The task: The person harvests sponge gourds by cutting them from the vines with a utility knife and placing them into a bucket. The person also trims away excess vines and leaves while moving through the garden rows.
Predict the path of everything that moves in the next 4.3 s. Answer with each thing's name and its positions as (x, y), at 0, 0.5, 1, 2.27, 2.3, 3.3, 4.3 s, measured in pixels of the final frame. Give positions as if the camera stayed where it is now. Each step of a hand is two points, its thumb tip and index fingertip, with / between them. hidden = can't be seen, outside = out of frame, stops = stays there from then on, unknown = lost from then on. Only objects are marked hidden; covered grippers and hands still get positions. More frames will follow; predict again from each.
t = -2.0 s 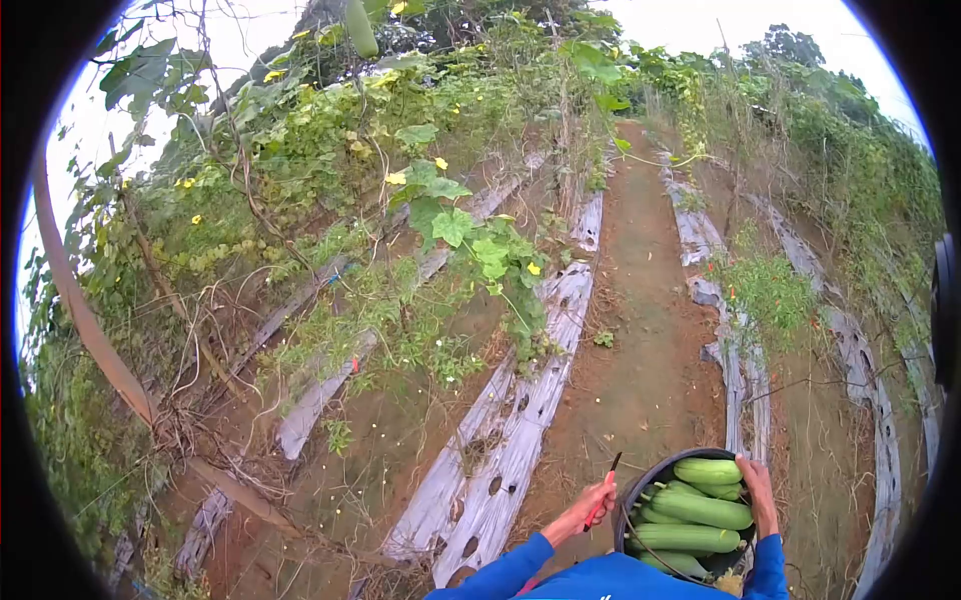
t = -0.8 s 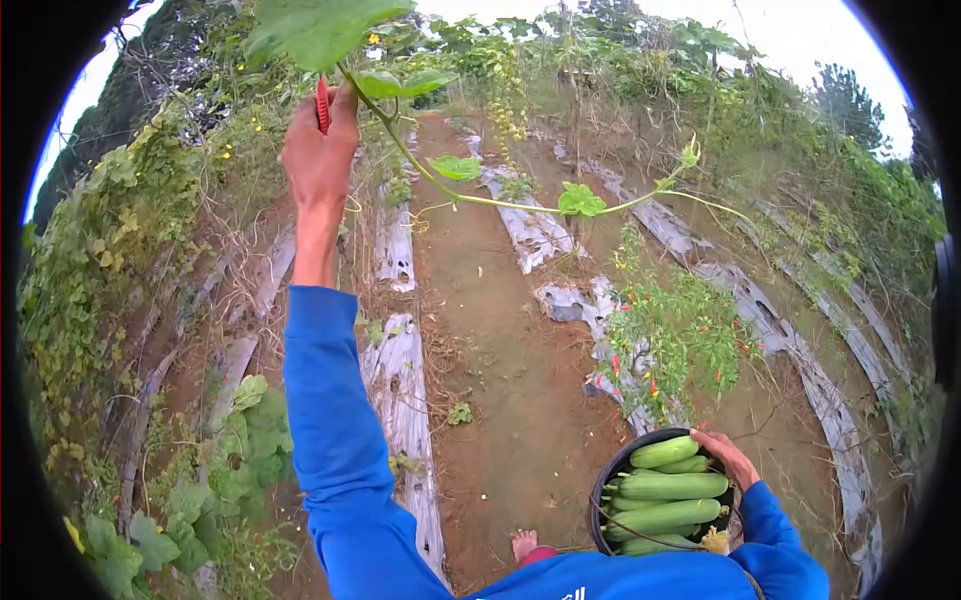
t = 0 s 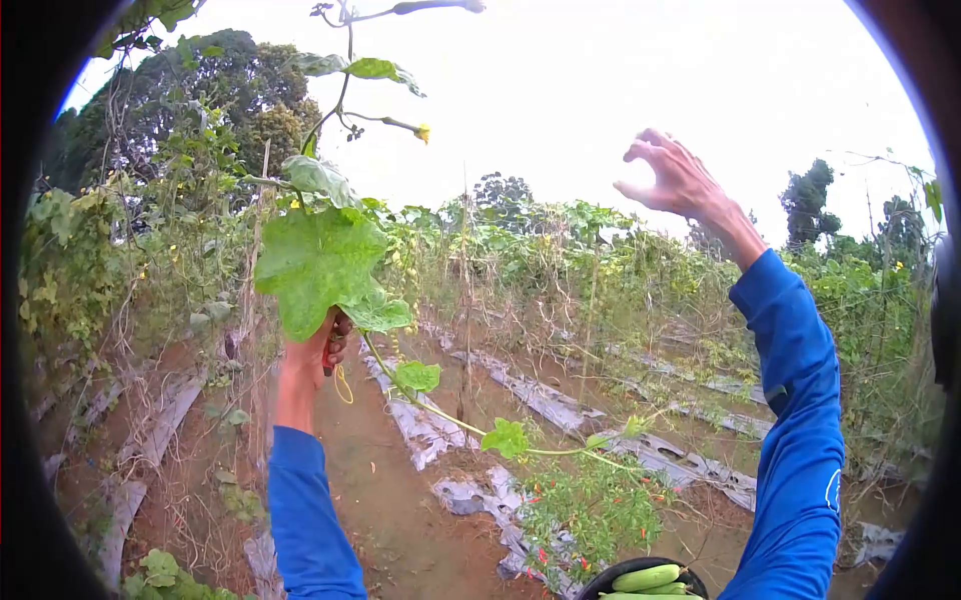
red utility knife: (329, 357) (332, 271) (339, 212) hidden hidden hidden hidden
leafy gourd vine shoot: (321, 270) (326, 266) (319, 176) (520, 16) (511, 22) (433, 93) outside
left hand: (339, 305)/(338, 313) (319, 300)/(326, 309) (314, 176)/(325, 181) (578, 39)/(568, 61) (574, 52)/(561, 72) (454, 64)/(469, 80) outside
right hand: (623, 187)/(635, 163) outside (692, 97)/(691, 52) (689, 163)/(702, 119) (690, 164)/(703, 120) (671, 98)/(669, 32) (681, 190)/(709, 148)

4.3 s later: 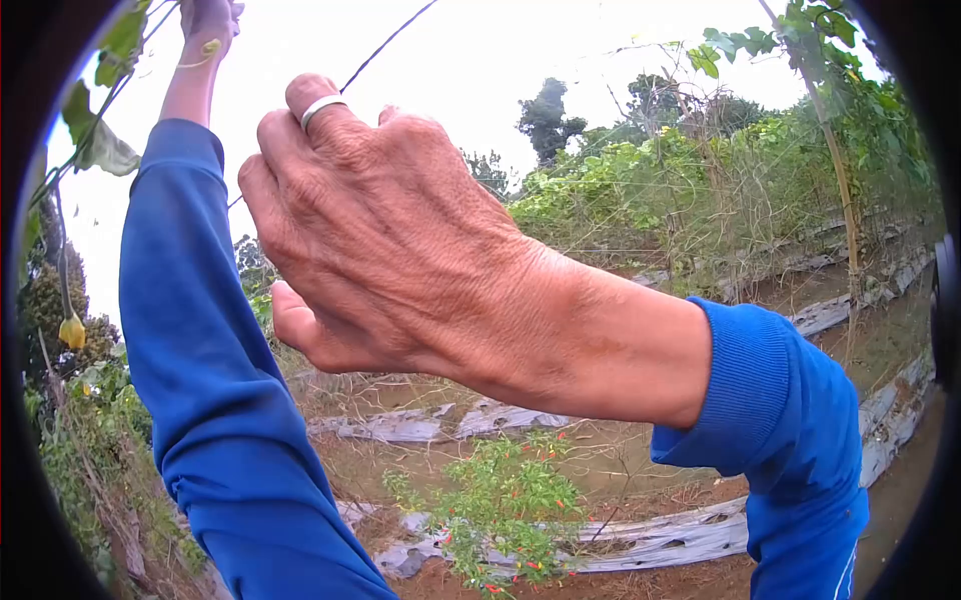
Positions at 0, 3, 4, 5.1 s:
red utility knife: hidden (107, 220) outside outside
left hand: outside (95, 212)/(101, 210) outside outside
right hand: (301, 269)/(317, 180) outside (276, 419)/(254, 392) (534, 558)/(535, 565)

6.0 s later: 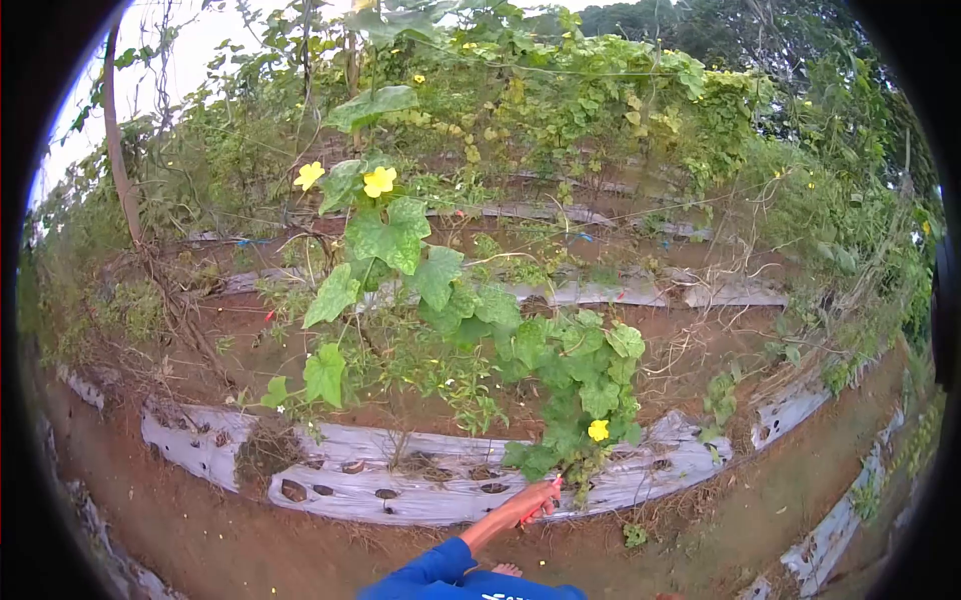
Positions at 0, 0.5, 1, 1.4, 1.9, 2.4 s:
red utility knife: (553, 490) (659, 481) (744, 495) (784, 463) (841, 414) (855, 371)
black bucket of gourds: outside outside outside outside (815, 553) (855, 492)
left hand: (558, 486)/(558, 499) (669, 480)/(660, 491) (751, 493)/(742, 503) (789, 461)/(784, 469) (844, 411)/(841, 418) (857, 369)/(854, 375)
right hand: outside/(665, 599) (729, 591)/(715, 594) (764, 595)/outside (786, 587)/(779, 593) (832, 543)/(827, 548) (863, 478)/(859, 481)

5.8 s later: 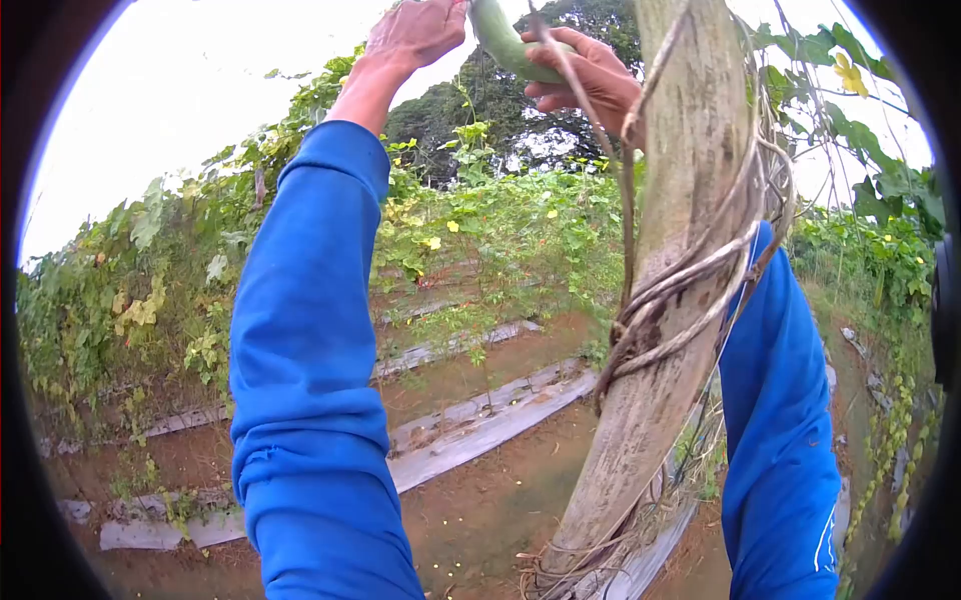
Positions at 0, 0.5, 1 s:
curved green sponge gourd: (510, 48) (657, 288) (822, 578)
left hand: (462, 8)/(454, 11) (369, 205)/(370, 209) outside
right hand: (546, 53)/(532, 46) (692, 295)/(652, 267) (840, 577)/(830, 572)

